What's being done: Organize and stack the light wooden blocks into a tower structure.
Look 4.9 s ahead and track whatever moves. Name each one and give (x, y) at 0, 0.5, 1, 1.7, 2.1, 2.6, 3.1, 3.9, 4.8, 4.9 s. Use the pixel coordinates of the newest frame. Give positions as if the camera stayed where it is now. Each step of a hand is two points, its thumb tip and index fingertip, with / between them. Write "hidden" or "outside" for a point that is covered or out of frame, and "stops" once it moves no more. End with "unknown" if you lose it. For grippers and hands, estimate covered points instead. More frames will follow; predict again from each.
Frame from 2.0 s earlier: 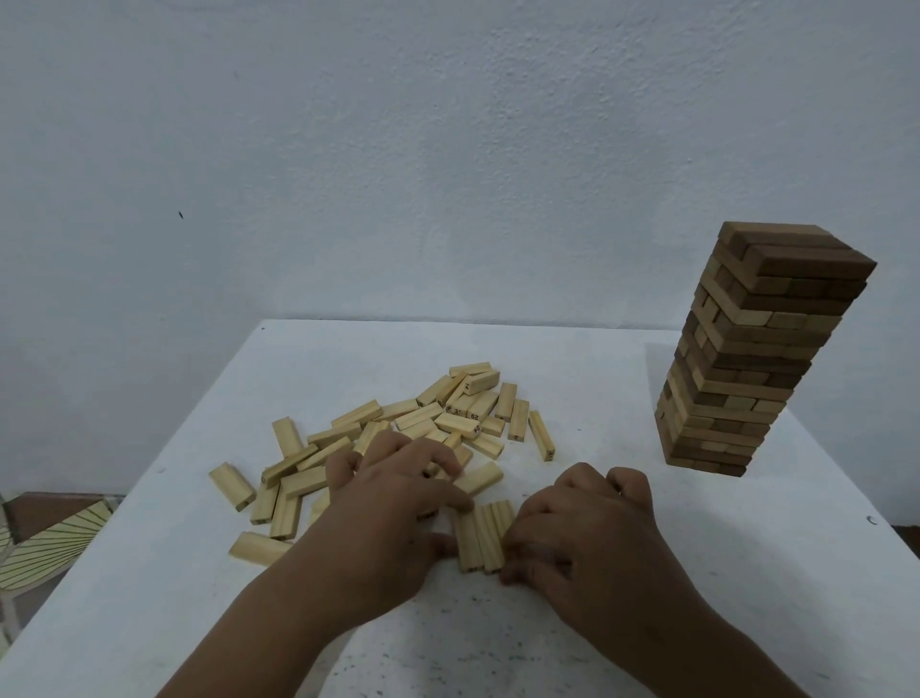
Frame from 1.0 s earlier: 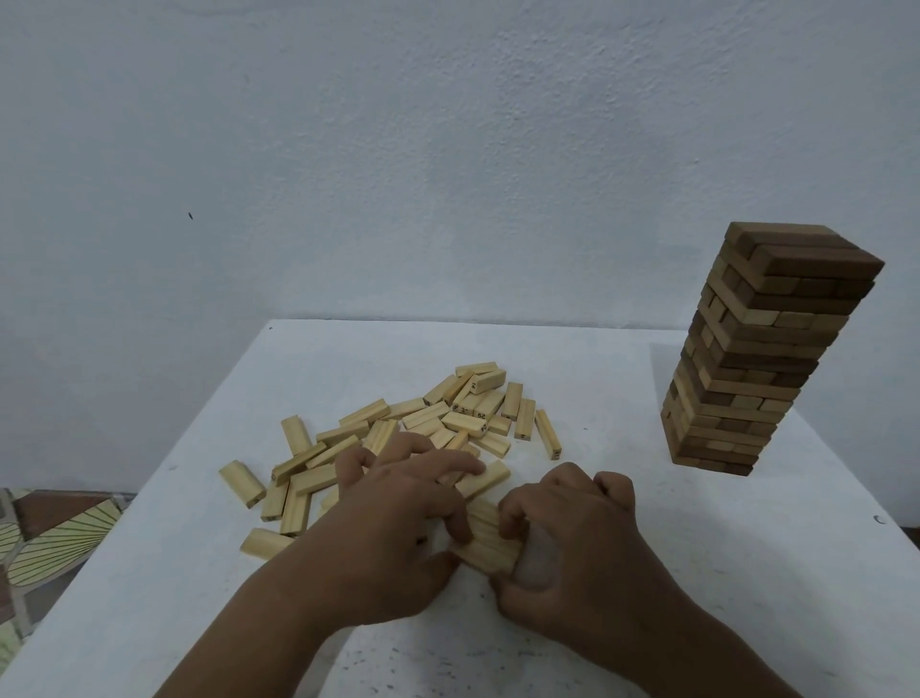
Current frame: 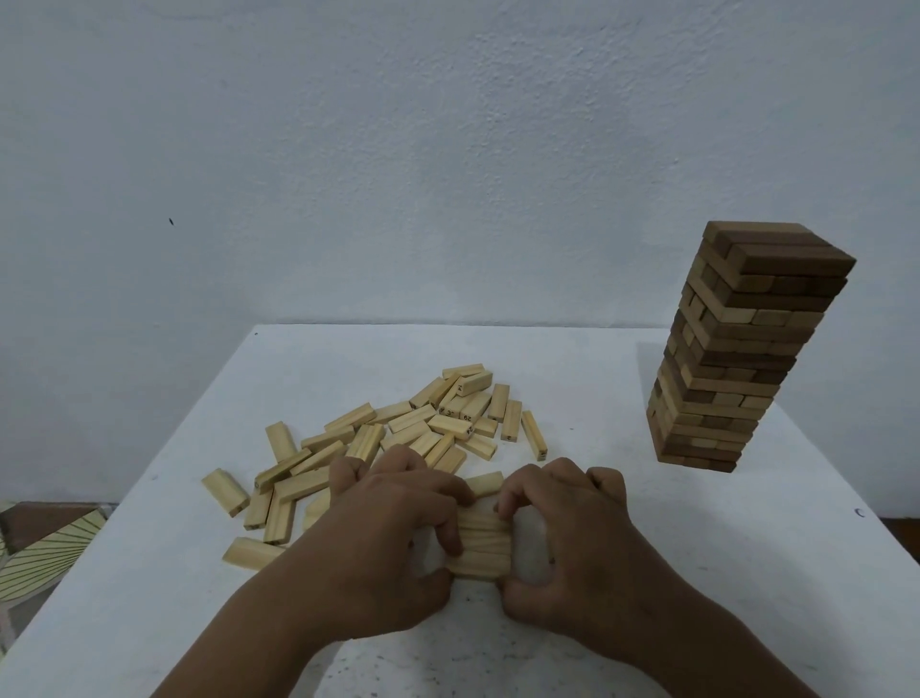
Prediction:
row of three light wooden blocks: (480, 543) (541, 516) (587, 523) stops
light wooden block: (482, 485) (482, 485) (482, 485) (482, 485) (482, 485) (477, 504) (369, 424) (374, 435) (490, 540) (505, 575)
light wooden block: (535, 435) (535, 435) (535, 435) (535, 435) (535, 435) (533, 431) (458, 522) hidden (619, 602) (623, 659)
light wooden block: hidden hidden hidden hidden hidden hidden (407, 497) (423, 529) (561, 588) (569, 637)
left hand: (454, 583)/(445, 555) (524, 563)/(525, 486) (573, 562)/(563, 485) (576, 554)/(563, 448) (512, 524)/(519, 451) (476, 502)/(480, 492) (375, 431)/(366, 378) (378, 445)/(381, 403) (509, 560)/(523, 501) (531, 602)/(545, 539)
right hand: (488, 582)/(498, 517) (562, 560)/(568, 485) (608, 564)/(609, 490) (603, 560)/(601, 483) (594, 555)/(595, 473) (527, 438)/(529, 425) (449, 523)/(441, 506) (438, 594)/(441, 570) (553, 638)/(580, 610) (560, 689)/(579, 656)

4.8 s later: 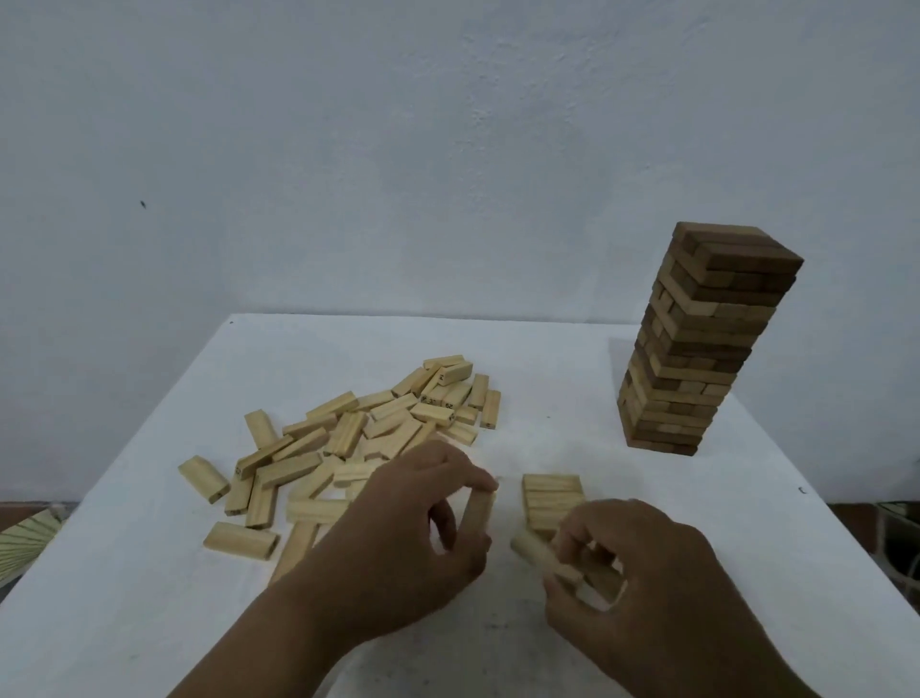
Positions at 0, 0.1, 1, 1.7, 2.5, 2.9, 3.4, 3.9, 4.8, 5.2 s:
light wooden block: (476, 518) (491, 551) (516, 615) (535, 552) (548, 500) (545, 498) (544, 498) (542, 499) stops
light wooden block: (597, 571) (600, 623) (583, 623) (583, 562) (590, 499) (586, 499) stops
light wooden block: (545, 558) (551, 604) (552, 611) (558, 556) (568, 499) (566, 499) (568, 498) (564, 499) (555, 501) (555, 501)
left hand: (495, 536)/(508, 481) (515, 574)/(529, 516) (536, 674)/(539, 586) (552, 606)/(554, 525) (562, 554)/(546, 427) (528, 530)/(540, 482) (527, 526)/(541, 479) (399, 443)/(423, 438) (376, 575)/(353, 540) (352, 565)/(343, 518)
right hand: (537, 605)/(561, 579) (543, 651)/(559, 622) (576, 687)/(538, 570) (565, 604)/(563, 552) (576, 535)/(576, 459) (584, 533)/(586, 508) (581, 532)/(584, 501) (502, 515)/(485, 479) (401, 580)/(404, 544) (375, 572)/(398, 562)

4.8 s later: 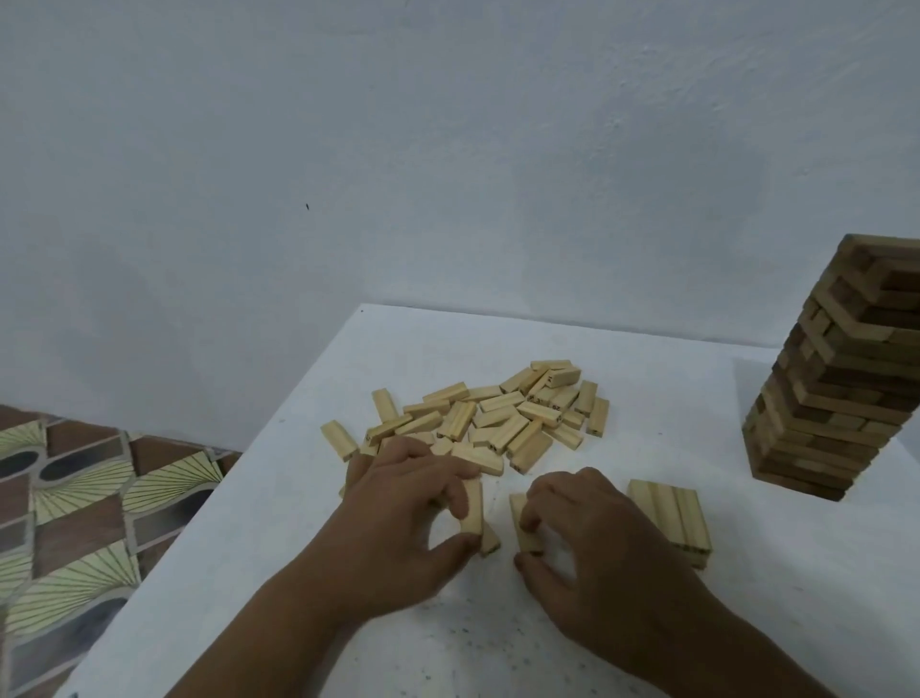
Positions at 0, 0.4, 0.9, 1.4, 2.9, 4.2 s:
row of three light wooden blocks: (489, 530) (489, 524) (541, 558) (526, 558) (530, 544) (671, 506)
left hand: (481, 549)/(463, 513) (460, 535)/(457, 491) (525, 589)/(523, 548) (509, 588)/(520, 541) (518, 593)/(510, 510) (649, 534)/(629, 455)
right hand: (505, 559)/(508, 527) (481, 545)/(501, 543) (527, 602)/(520, 550) (535, 597)/(522, 576) (543, 596)/(560, 537) (690, 548)/(727, 479)

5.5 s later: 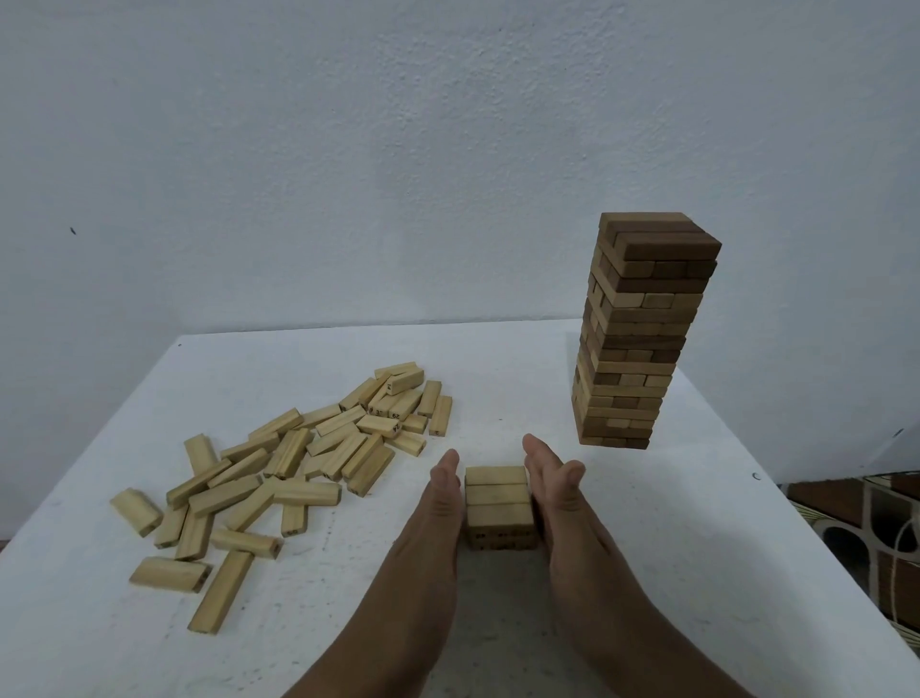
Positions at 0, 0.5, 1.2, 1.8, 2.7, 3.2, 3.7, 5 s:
row of three light wooden blocks: hidden hidden hidden hidden (288, 508) (348, 561) (375, 564) (408, 518)
left hand: (447, 484)/(465, 433) (459, 476)/(471, 432) (432, 421)/(448, 413) (220, 514)/(261, 502) (197, 544)/(211, 509) (318, 581)/(324, 562) (352, 600)/(369, 575) (402, 581)/(385, 487)
right hand: (570, 486)/(511, 424) (551, 495)/(499, 429) (488, 478)/(481, 419) (307, 516)/(285, 466) (293, 576)/(288, 538) (364, 598)/(352, 597) (387, 624)/(375, 614) (399, 576)/(394, 516)

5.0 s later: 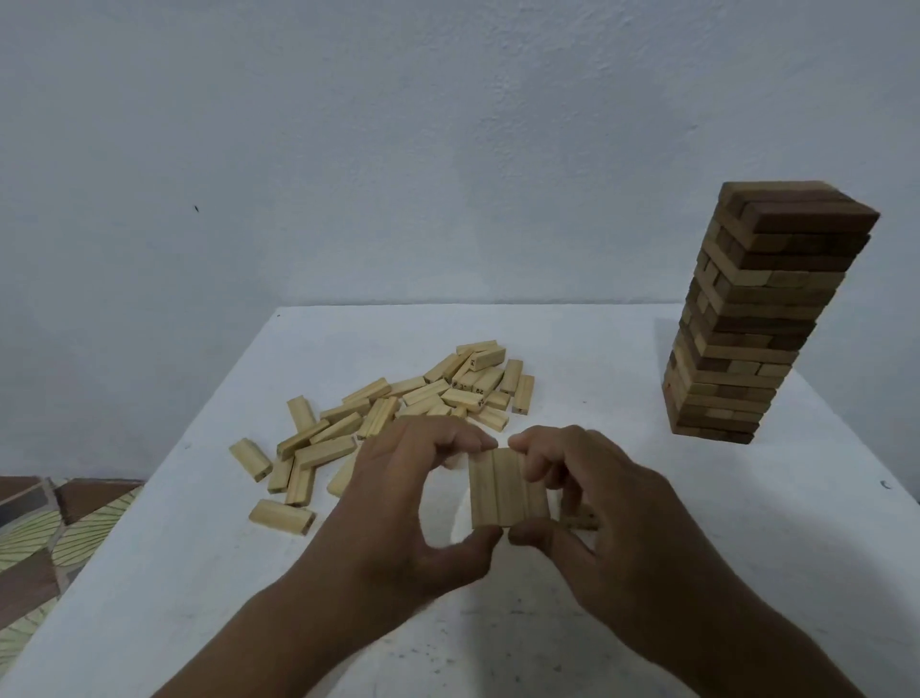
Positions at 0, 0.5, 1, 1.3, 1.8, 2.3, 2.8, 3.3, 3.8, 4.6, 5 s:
row of three light wooden blocks: (507, 486) (599, 460) (593, 469) stops
left hand: (503, 546)/(492, 453) (609, 506)/(576, 400) (605, 508)/(565, 400) (607, 507)/(558, 391) (614, 507)/(565, 387) (508, 422)/(509, 363) (357, 536)/(388, 512) (329, 501)/(356, 486) (385, 557)/(390, 542) (390, 559)/(405, 533) (392, 560)/(403, 535)
right hand: (498, 541)/(502, 481) (598, 493)/(613, 428) (587, 501)/(603, 431) (588, 501)/(602, 427) (588, 506)/(601, 433) (546, 469)/(541, 433) (433, 482)/(415, 439) (399, 558)/(387, 531) (422, 538)/(411, 533) stops

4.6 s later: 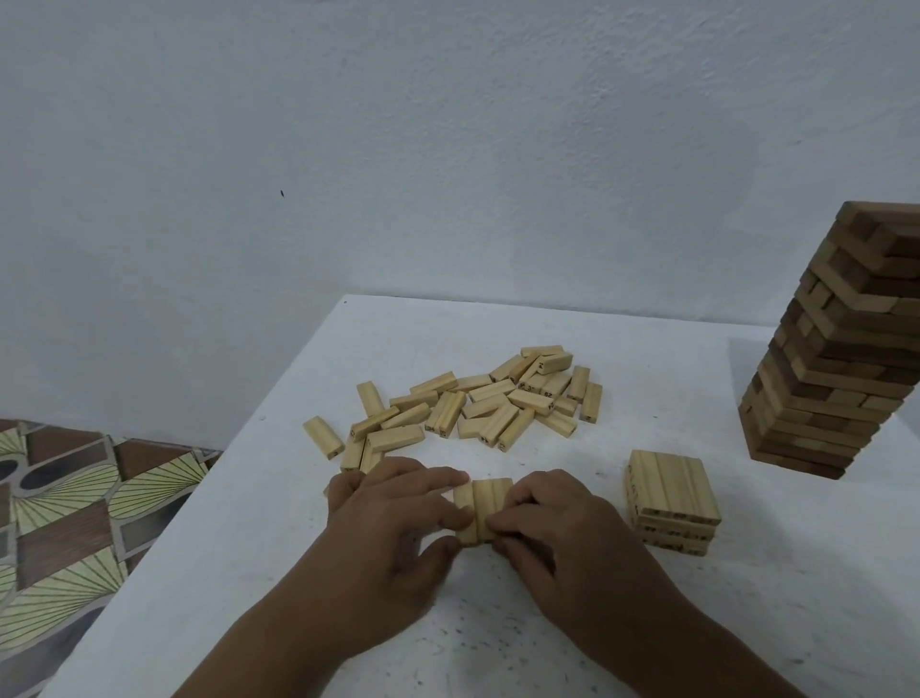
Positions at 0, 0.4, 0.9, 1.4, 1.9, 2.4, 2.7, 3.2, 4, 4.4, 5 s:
row of three light wooden blocks: (484, 511) (485, 510) (485, 509) (485, 512) (485, 520) (487, 519) (509, 477) (680, 444) (681, 474) stops
left hand: (459, 550)/(476, 527) (461, 551)/(474, 528) (460, 545)/(471, 520) (416, 533)/(472, 525) (454, 555)/(475, 522) (469, 564)/(464, 509) (487, 523)/(465, 465) (676, 484)/(657, 418) (689, 512)/(654, 426) (690, 517)/(646, 423) (648, 490)/(637, 403)
right hand: (495, 541)/(481, 533) (494, 540)/(482, 534) (493, 538)/(481, 532) (456, 572)/(469, 525) (492, 554)/(495, 511) (490, 552)/(499, 499) (518, 521)/(538, 442) (698, 481)/(732, 402) (702, 512)/(737, 442) (702, 516)/(730, 443) (717, 502)/(705, 422)

